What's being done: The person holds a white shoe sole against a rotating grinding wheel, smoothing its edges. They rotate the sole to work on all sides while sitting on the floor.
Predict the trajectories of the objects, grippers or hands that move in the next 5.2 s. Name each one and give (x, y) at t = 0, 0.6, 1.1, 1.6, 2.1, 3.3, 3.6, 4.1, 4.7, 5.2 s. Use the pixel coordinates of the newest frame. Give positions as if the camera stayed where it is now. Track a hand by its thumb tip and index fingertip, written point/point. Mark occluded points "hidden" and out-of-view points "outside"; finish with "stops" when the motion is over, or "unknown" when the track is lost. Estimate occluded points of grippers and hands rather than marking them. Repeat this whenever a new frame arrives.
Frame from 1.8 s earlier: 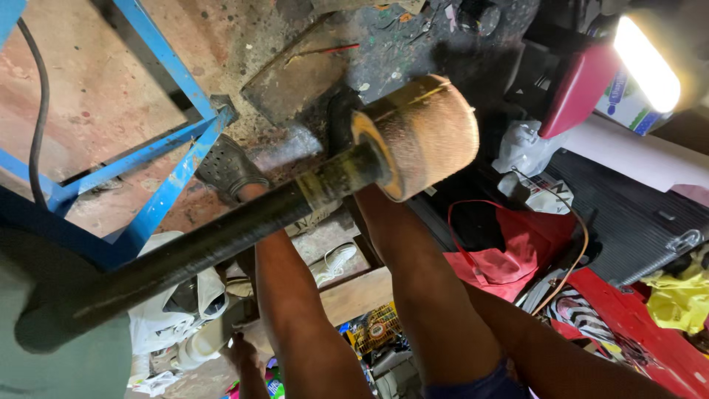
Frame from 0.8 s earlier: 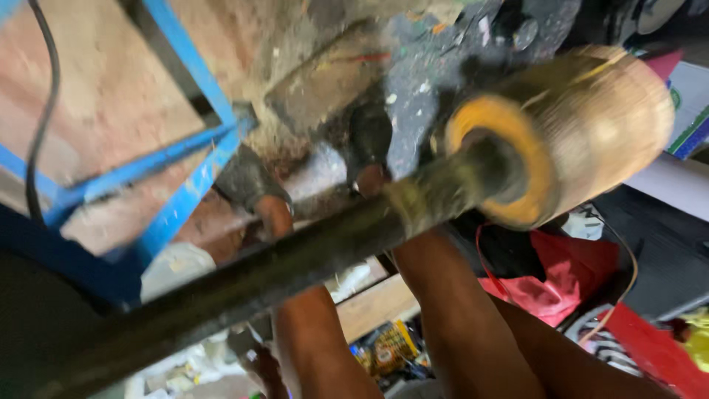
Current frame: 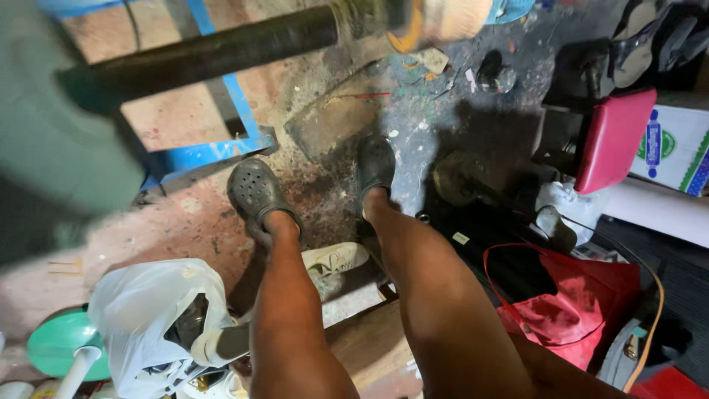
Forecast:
white shoe sole: (225, 342) hidden hidden hidden outside (350, 337) (379, 329) (386, 337) (390, 310) (398, 356)
white shoe sole: (216, 350) hidden hidden hidden outside outside (329, 330) (289, 271) (315, 288) (315, 288)
left hand: (269, 196)/(267, 202) (212, 159)/(214, 156) (131, 17)/(140, 10) (155, 244)/(149, 221) outside (334, 326)/(356, 280) (341, 310)/(336, 250) (306, 253)/(292, 220) (322, 229)/(322, 196) outside
right hand: (374, 196)/(376, 200) (416, 242)/(413, 246) (419, 267)/(412, 269) (412, 280)/(404, 281) (459, 277)/(446, 274) outside/(340, 332) (381, 344)/(385, 281) (433, 338)/(370, 278) (393, 327)/(389, 265) (471, 340)/(383, 311)

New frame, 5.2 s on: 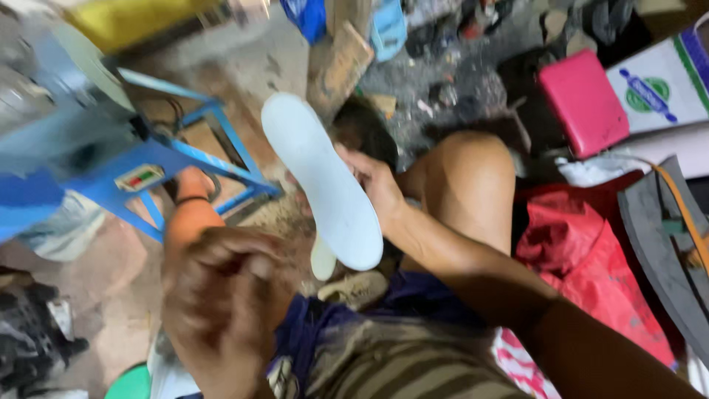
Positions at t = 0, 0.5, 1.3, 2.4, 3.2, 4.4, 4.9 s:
white shoe sole: (321, 181) (318, 194) (308, 194) (283, 187) (293, 155) (264, 43) (267, 29)
left hand: (250, 243)/(245, 230) (204, 258)/(206, 264) (211, 197)/(226, 187) (178, 191)/(198, 180) (175, 175)/(186, 168) (233, 40)/(260, 17) (236, 24)/(265, 8)
right hand: (341, 141)/(298, 151) (340, 155)/(294, 170) (329, 157)/(283, 170) (303, 194)/(295, 186) (326, 149)/(313, 163) (276, 59)/(266, 59) (280, 40)/(272, 44)

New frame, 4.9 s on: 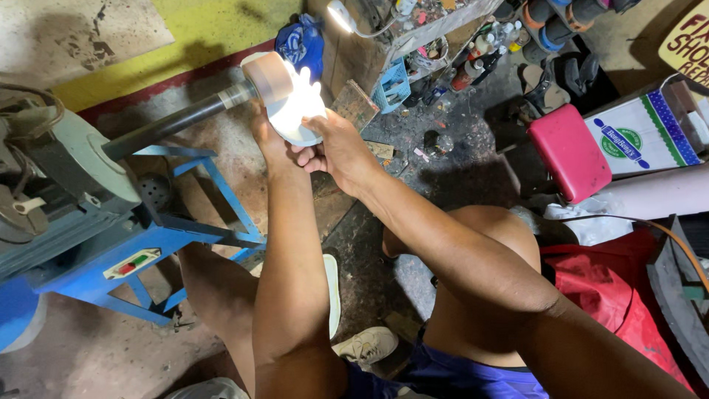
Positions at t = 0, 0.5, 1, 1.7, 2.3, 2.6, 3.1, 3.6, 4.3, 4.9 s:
white shoe sole: (288, 102) (286, 106) (299, 123) (290, 114) (299, 127) (308, 139) (299, 129) (301, 130) (311, 150) (285, 139)
left hand: (251, 94)/(282, 76) (259, 96)/(289, 86) (266, 112)/(293, 96) (256, 94)/(277, 72) (265, 98)/(287, 81) (279, 113)/(296, 95) (270, 117)/(269, 70) (265, 125)/(278, 79) (283, 109)/(290, 92) (258, 127)/(278, 106)
right hand: (308, 119)/(296, 121) (310, 128)/(300, 129) (318, 139)/(306, 137) (305, 125)/(297, 125) (317, 145)/(306, 142) (324, 140)/(318, 141) (311, 129)/(305, 112) (313, 136)/(308, 114) (327, 160)/(323, 134) (300, 146)/(297, 130)

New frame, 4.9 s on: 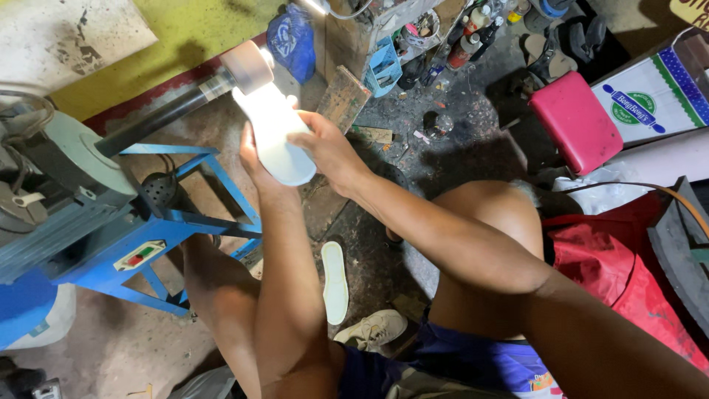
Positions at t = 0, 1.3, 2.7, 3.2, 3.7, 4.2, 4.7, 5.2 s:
white shoe sole: (276, 131) (264, 119) (265, 118) (275, 134) (283, 143) (296, 158) (282, 114) (279, 94)
left hand: (250, 121)/(268, 99) (239, 109)/(258, 92) (224, 95)/(246, 82) (228, 100)/(258, 88) (237, 108)/(270, 91) (251, 126)/(282, 107) (252, 100)/(274, 81) (251, 87)/(273, 70)
right hand: (290, 136)/(287, 121) (281, 121)/(277, 111) (279, 121)/(273, 104) (292, 140)/(286, 118) (302, 156)/(296, 127) (317, 172)/(311, 147) (298, 120)/(290, 106) (294, 94)/(287, 93)

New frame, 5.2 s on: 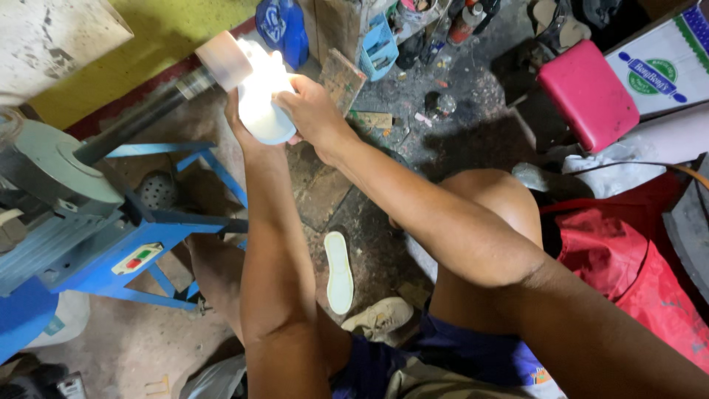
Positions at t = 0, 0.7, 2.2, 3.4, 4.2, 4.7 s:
white shoe sole: (261, 95) (263, 100) (276, 129) (245, 127) (236, 110) (245, 120)
left hand: (233, 88)/(255, 68) (238, 92)/(258, 75) (246, 120)/(268, 94) (218, 117)/(232, 94) (200, 95)/(220, 80) (204, 101)/(234, 84)
right hand: (275, 96)/(269, 94) (274, 101)/(268, 94) (296, 147)/(291, 125) (263, 136)/(255, 118) (250, 113)/(241, 105) (262, 124)/(254, 104)

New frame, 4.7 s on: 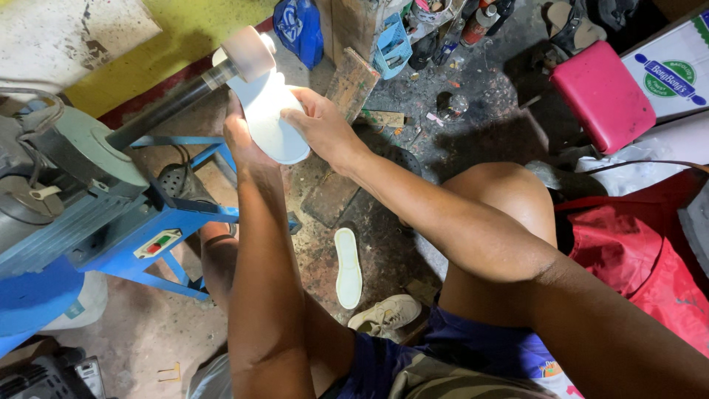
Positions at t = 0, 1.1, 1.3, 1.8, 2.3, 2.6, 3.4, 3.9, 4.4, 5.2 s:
white shoe sole: (266, 109) (285, 125) (290, 132) (308, 165) (283, 133) (267, 117) (275, 121) (294, 138) (299, 119) (281, 88)
left hand: (228, 90)/(256, 74) (259, 110)/(287, 89) (264, 116)/(293, 96) (255, 143)/(287, 116) (236, 104)/(272, 85) (212, 93)/(248, 78) (225, 94)/(263, 74) (247, 105)/(280, 83) (270, 97)/(291, 78) (248, 74)/(273, 61)
right hand: (282, 111)/(275, 93) (305, 133)/(296, 110) (310, 142)/(302, 114) (335, 179)/(324, 153) (302, 136)/(293, 116) (286, 115)/(274, 98) (294, 126)/(286, 103) (318, 149)/(309, 121) (318, 128)/(310, 106) (293, 85)/(285, 79)

